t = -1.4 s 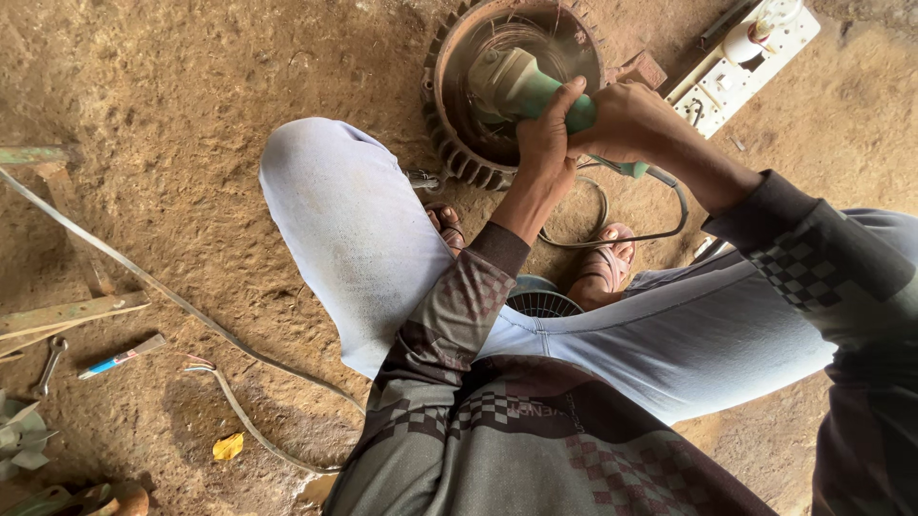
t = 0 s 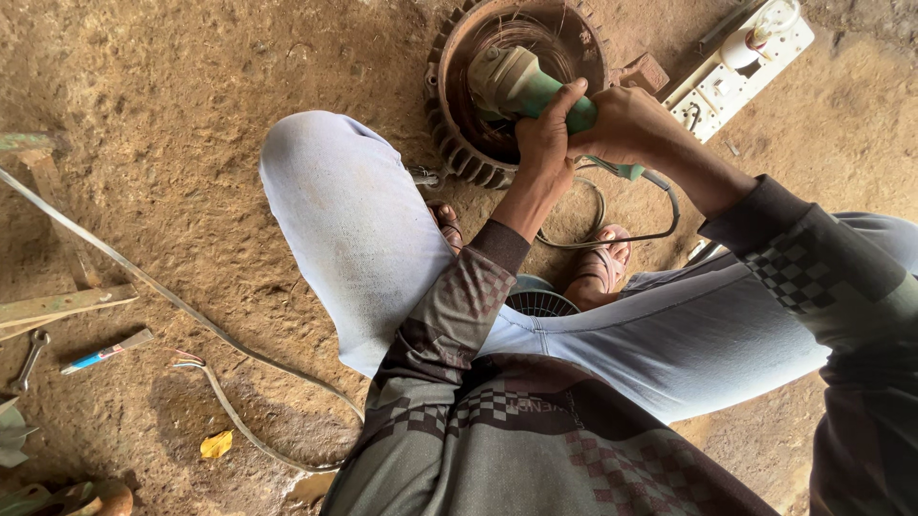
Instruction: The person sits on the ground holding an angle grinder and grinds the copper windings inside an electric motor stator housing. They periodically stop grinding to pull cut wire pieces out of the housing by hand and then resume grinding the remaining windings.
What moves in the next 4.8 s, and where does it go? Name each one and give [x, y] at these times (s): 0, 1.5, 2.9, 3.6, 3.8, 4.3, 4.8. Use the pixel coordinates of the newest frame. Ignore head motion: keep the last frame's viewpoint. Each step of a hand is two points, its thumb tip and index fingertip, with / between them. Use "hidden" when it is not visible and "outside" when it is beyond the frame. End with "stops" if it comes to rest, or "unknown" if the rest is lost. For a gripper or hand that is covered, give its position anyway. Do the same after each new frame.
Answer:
green angle grinder: [542, 96] [545, 90] [544, 87] [547, 94] [539, 90] [525, 85] [508, 81]
left hand: [579, 85]/[573, 88] [583, 82]/[576, 83] [577, 80]/[573, 80] [580, 89]/[574, 90] [574, 86]/[567, 87] [555, 80]/[552, 82] [530, 70]/[532, 81]
right hand: [563, 152]/[591, 130] [566, 149]/[588, 134] [561, 143]/[586, 134] [563, 152]/[586, 142] [561, 149]/[589, 139] [549, 143]/[574, 136] [536, 146]/[549, 139]

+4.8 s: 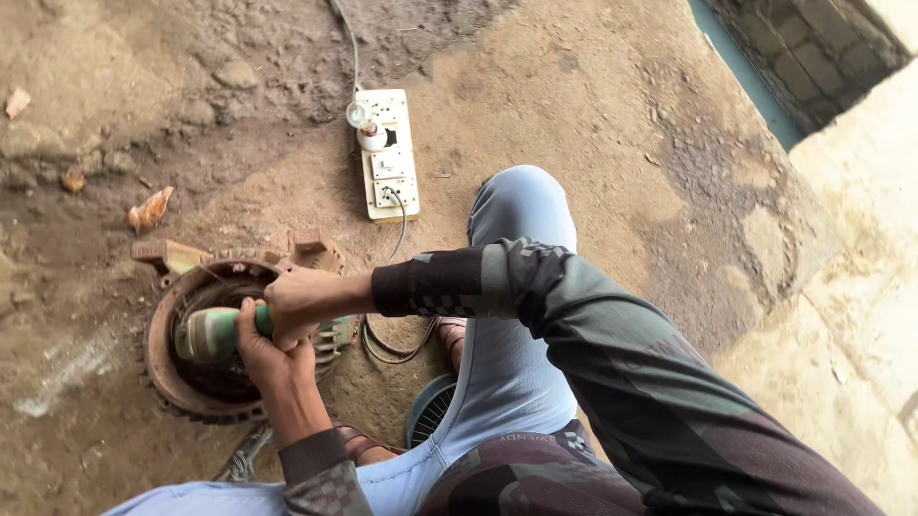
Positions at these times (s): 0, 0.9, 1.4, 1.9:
green angle grinder: [229, 330] [252, 309] [258, 306] [263, 303]
left hand: [242, 301]/[253, 304] [262, 291]/[270, 286] [267, 286]/[271, 285] [275, 282]/[278, 283]
right hand: [293, 343]/[301, 324] [310, 320]/[322, 290] [312, 323]/[333, 291] [310, 324]/[331, 291]

